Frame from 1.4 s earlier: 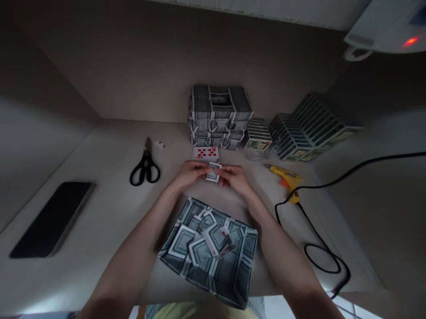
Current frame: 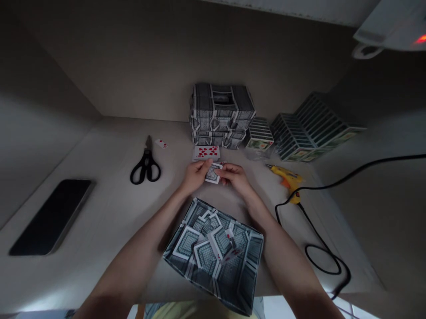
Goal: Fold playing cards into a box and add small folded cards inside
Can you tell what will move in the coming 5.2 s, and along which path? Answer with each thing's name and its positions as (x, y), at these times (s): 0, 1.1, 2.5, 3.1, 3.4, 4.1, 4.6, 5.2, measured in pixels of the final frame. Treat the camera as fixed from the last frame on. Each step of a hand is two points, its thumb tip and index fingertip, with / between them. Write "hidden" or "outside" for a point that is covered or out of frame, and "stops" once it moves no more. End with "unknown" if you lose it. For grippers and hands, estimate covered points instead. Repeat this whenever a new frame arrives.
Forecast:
left hand: (211, 160)/(210, 174) (216, 165)/(211, 176) (216, 165)/(216, 163) (215, 164)/(213, 165) (213, 164)/(211, 167) (210, 159)/(209, 169) (210, 163)/(206, 175) (214, 166)/(206, 178)
right hand: (216, 171)/(221, 178) (222, 165)/(226, 173) (218, 166)/(220, 168) (217, 166)/(221, 168) (216, 167)/(219, 170) (214, 169)/(218, 175) (210, 172)/(214, 181) (216, 166)/(220, 178)

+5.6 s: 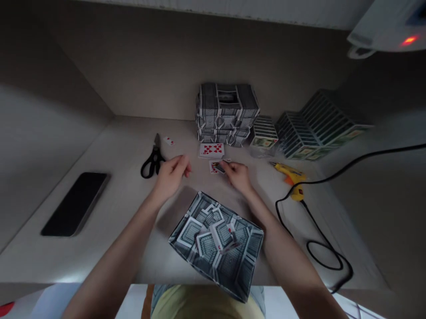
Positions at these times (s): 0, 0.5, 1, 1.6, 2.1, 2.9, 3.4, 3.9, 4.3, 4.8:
open box made of playing cards: (217, 243) (213, 249) (211, 240) (204, 228) (210, 226) stops
yellow hot glue gun: (292, 176) (292, 176) (292, 176) (292, 176) (293, 176) (261, 163) (247, 156) (291, 151) (250, 167) (249, 168)
small folded playing card: (220, 167) (220, 166) (220, 166) (220, 166) (220, 166) (220, 160) (207, 159) (205, 159) (213, 168) (216, 167)
left hand: (187, 158)/(190, 173) (184, 215)/(190, 204) (188, 197)/(197, 191) (173, 202)/(178, 193) (177, 207)/(173, 206) (218, 166)/(217, 166) (206, 164)/(206, 166) (205, 163)/(202, 163) (209, 166)/(208, 166) (213, 167)/(208, 170)
right hand: (222, 164)/(227, 178) (212, 178)/(203, 181) (204, 184)/(195, 187) (258, 157)/(254, 157) (286, 183)/(299, 182) (257, 177)/(259, 171) (246, 171)/(249, 167) (275, 157)/(281, 158) (243, 176)/(243, 179) (245, 177)/(244, 181)

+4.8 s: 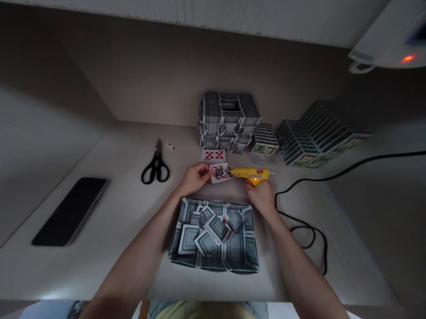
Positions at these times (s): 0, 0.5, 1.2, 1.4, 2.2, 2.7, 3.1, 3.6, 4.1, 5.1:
yellow hot glue gun: (252, 175) (252, 177) (253, 176) (255, 175) (256, 177) (257, 176) (264, 173) (269, 177) (272, 181) (272, 181)
small folded playing card: (219, 173) (219, 173) (218, 173) (218, 171) (218, 171) (219, 172) (216, 176) (216, 173) (211, 173) (197, 179)
small playing card scrap: (170, 146) (170, 146) (170, 146) (170, 146) (170, 146) (170, 146) (170, 146) (170, 146) (170, 146) (187, 155)
left hand: (215, 172)/(210, 176) (215, 172)/(210, 175) (215, 172)/(209, 176) (214, 171)/(210, 174) (214, 172)/(210, 175) (215, 172)/(210, 175) (211, 172)/(214, 169) (214, 169)/(210, 172) (206, 169)/(209, 166) (194, 164)/(188, 151)
right hand: (248, 183)/(246, 187) (248, 185)/(245, 187) (248, 184)/(245, 185) (246, 182)/(245, 182) (248, 185)/(246, 185) (249, 184)/(247, 184) (257, 179)/(261, 178) (264, 181)/(283, 179) (234, 187)/(234, 185) (233, 186)/(231, 185)

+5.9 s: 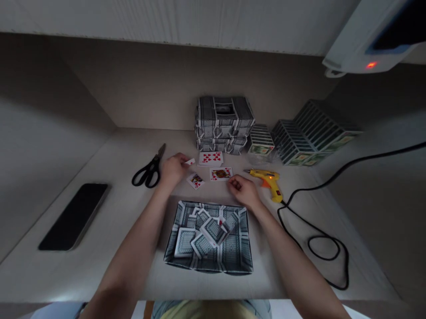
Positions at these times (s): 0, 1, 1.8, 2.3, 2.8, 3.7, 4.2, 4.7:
small folded playing card: (196, 181) (217, 199) (202, 189) (188, 181) (185, 194) stops
red face playing card: (221, 174) (221, 174) (221, 174) (219, 174) (217, 178) (217, 180) (217, 180) (222, 183)
ten of hearts playing card: (211, 157) (211, 157) (211, 157) (211, 157) (211, 157) (210, 163) (211, 163) (213, 170)
left hand: (187, 164)/(189, 161) (217, 202)/(212, 201) unknown
right hand: (231, 186)/(228, 185) (231, 187)/(229, 186) (230, 186)/(229, 186) (225, 185)/(225, 169) (214, 185)/(220, 172) unknown

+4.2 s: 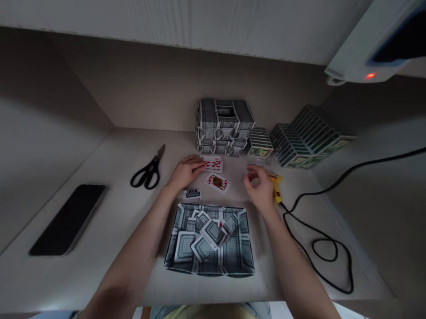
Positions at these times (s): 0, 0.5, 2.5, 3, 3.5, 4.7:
left hand: (205, 170)/(207, 164) (207, 169)/(207, 174) (209, 170)/(207, 175) (209, 171)/(207, 175) (207, 170)/(207, 170) (208, 169)/(206, 175)
right hand: (246, 176)/(248, 167) (216, 192)/(224, 177) unknown

